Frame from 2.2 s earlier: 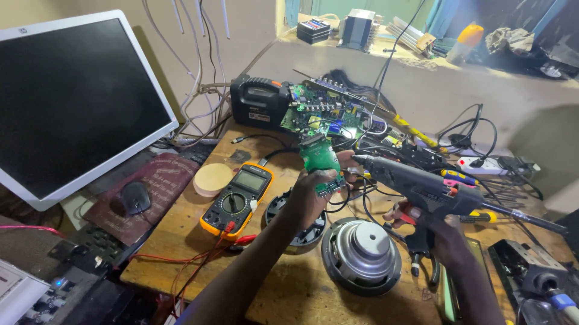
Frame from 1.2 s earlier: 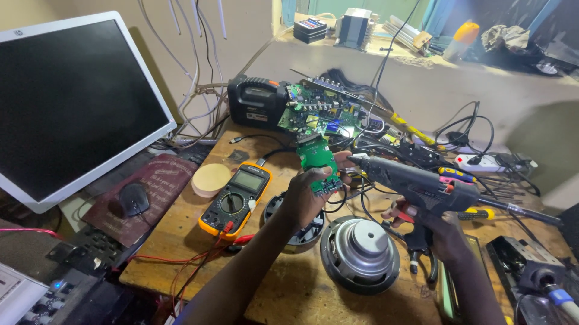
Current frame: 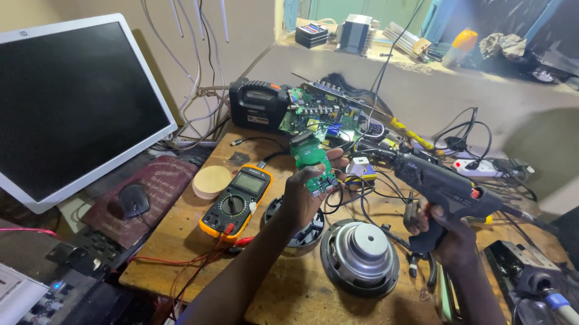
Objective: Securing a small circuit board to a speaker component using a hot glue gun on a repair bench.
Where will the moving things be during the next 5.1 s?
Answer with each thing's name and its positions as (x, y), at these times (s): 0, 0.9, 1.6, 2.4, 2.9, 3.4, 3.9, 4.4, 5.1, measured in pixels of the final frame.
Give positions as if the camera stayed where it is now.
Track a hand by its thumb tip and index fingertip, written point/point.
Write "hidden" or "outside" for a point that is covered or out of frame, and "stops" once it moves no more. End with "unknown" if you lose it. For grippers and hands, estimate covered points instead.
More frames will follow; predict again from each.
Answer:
small green circuit board: (312, 162) (313, 164) (314, 164) (320, 166) (327, 171) (328, 172) (328, 172) (320, 167) (319, 168)
dark gray hot glue gun with red trigger: (443, 190) (438, 189) (432, 191) (435, 191) (428, 192) (428, 192) (429, 192) (419, 196) (417, 198)
left hand: (323, 169)/(341, 153) (324, 171)/(342, 155) (325, 171)/(342, 156) (330, 177)/(349, 159) (337, 184)/(355, 159) (339, 186)/(357, 159) (342, 187)/(358, 159) (341, 177)/(349, 165) (343, 174)/(344, 172)
right hand: (435, 210)/(426, 219) (427, 214)/(410, 204) (415, 211)/(415, 219) (416, 214)/(408, 218) (412, 215)/(401, 209) (414, 216)/(401, 209) (414, 216)/(402, 209) (405, 221)/(394, 214) (402, 224)/(389, 220)

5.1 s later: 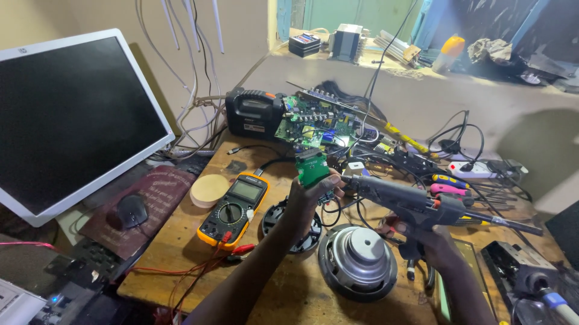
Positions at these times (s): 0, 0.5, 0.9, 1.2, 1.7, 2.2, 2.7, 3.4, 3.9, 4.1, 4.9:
left hand: (337, 179)/(339, 177) (338, 181)/(340, 177) (339, 181)/(341, 176) (339, 181)/(341, 175) (339, 182)/(342, 173) (338, 181)/(341, 174) (339, 181)/(340, 176) (336, 181)/(341, 171) (338, 180)/(340, 174) (338, 180)/(338, 176) (314, 166)/(330, 161)
right hand: (398, 227)/(386, 223) (399, 227)/(387, 223) (399, 228)/(387, 222) (399, 228)/(388, 222) (400, 228)/(388, 221) (401, 227)/(389, 222) (400, 227)/(387, 222) (401, 225)/(388, 220) (401, 227)/(388, 222) (400, 227)/(390, 214) (393, 210)/(401, 220)

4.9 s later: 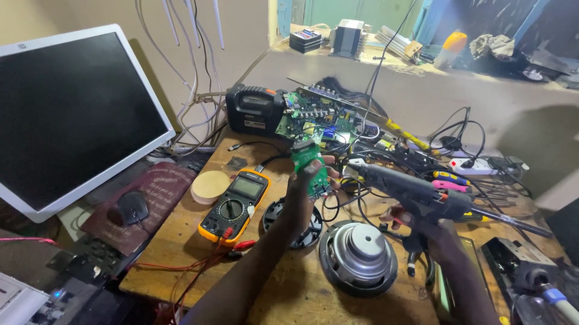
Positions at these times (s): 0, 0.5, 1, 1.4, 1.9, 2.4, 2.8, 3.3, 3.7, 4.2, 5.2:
small green circuit board: (311, 169) (310, 168) (311, 168) (311, 168) (311, 168) (312, 168) (314, 166) (306, 158) (319, 167) (334, 182) (363, 169)
dark gray hot glue gun with red trigger: (416, 193) (415, 193) (420, 196) (426, 196) (444, 195) (451, 189) (404, 220) (375, 240) stops
left hand: (314, 162)/(330, 158) (303, 156)/(328, 158) (303, 156)/(327, 158) (304, 156)/(327, 158) (305, 158)/(329, 159) (305, 158)/(330, 159) (296, 154)/(331, 156) (289, 148)/(321, 147) (299, 153)/(340, 158) (320, 154)/(354, 177) (336, 170)/(340, 155)
right hand: (393, 207)/(400, 217) (399, 212)/(408, 221) (402, 214)/(413, 220) (398, 203)/(406, 219) (453, 221)/(424, 218) (454, 214)/(436, 223) (398, 231)/(396, 212) (383, 271)/(373, 231) (408, 228)/(393, 200) (350, 181)/(346, 176) (382, 177)/(383, 143)

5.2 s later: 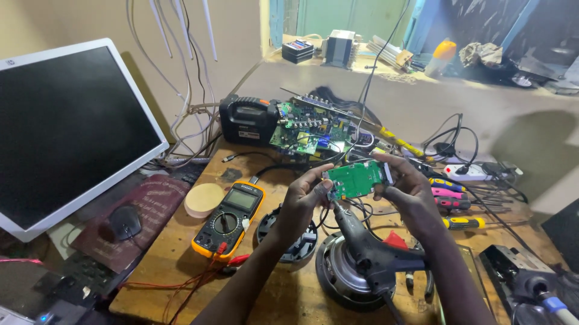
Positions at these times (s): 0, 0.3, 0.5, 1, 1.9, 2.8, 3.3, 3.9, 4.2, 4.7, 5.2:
small green circuit board: (356, 179) (356, 179) (355, 180) (353, 177) (362, 179) (365, 185) (355, 183) (323, 175) (271, 146) stops
left hand: (330, 181)/(334, 165) (328, 179)/(329, 166) (327, 178)/(331, 168) (324, 185)/(329, 169) (339, 190)/(337, 174) (353, 212)/(355, 199) (338, 194)/(329, 192) (300, 170)/(294, 162) (267, 163)/(258, 154) (254, 164)/(254, 152) (263, 168)/(252, 148)
right hand: (376, 187)/(376, 153) (376, 191)/(375, 154) (373, 193)/(372, 157) (373, 194)/(378, 159) (380, 193)/(384, 170) (370, 190)/(375, 172) (375, 183)/(375, 169) (363, 187)/(358, 175) (334, 163)/(331, 153) (303, 162)/(294, 153) (292, 154)/(287, 151)

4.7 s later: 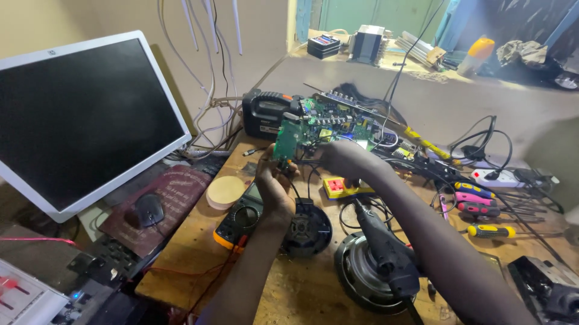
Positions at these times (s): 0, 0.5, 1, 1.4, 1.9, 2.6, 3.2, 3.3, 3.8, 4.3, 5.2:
small green circuit board: (288, 141) (289, 142) (308, 138) (346, 147) (359, 144) (364, 147) stops
left hand: (275, 158)/(275, 146) (284, 162)/(274, 142) (306, 175)/(289, 139) (334, 186)/(325, 146) (342, 176)/(332, 151) (353, 184)/(336, 153) (348, 179)/(349, 180) stops
right hand: (323, 159)/(314, 149) (313, 150)/(307, 146) (323, 140)/(325, 135) (370, 141)/(361, 125) (380, 150)/(381, 124) (383, 150)/(388, 126) (391, 153)/(395, 136) (392, 154)/(394, 136) (394, 154)/(396, 135) (390, 155)/(393, 133) (388, 154)/(393, 132)

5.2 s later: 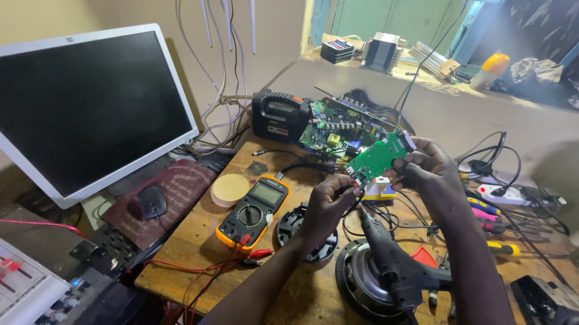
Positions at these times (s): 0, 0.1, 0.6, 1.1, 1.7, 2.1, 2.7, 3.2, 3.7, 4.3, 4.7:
small green circuit board: (379, 156) (379, 156) (379, 156) (379, 156) (377, 157) (374, 157) (353, 154) (354, 155) (357, 157) (360, 160) (363, 160)
dark gray hot glue gun with red trigger: (396, 263) (396, 263) (396, 263) (396, 263) (396, 263) (396, 263) (396, 263) (425, 253) (461, 220) (478, 227) (489, 231)
left hand: (359, 188)/(361, 186) (359, 188)/(361, 186) (358, 189)/(360, 187) (357, 188)/(356, 183) (352, 187)/(349, 176) (357, 187)/(358, 179) (335, 170)/(336, 174) (335, 171)/(338, 175) (339, 173)/(341, 179) (342, 174)/(346, 178) (344, 175)/(347, 177)
right hand: (398, 164)/(405, 143) (398, 164)/(404, 142) (398, 165)/(405, 143) (399, 164)/(405, 142) (398, 164)/(404, 143) (395, 166)/(401, 144) (435, 297)/(407, 241) (420, 262)/(406, 244) (449, 237)/(447, 247) (469, 245)/(449, 255) (488, 253)/(454, 238)

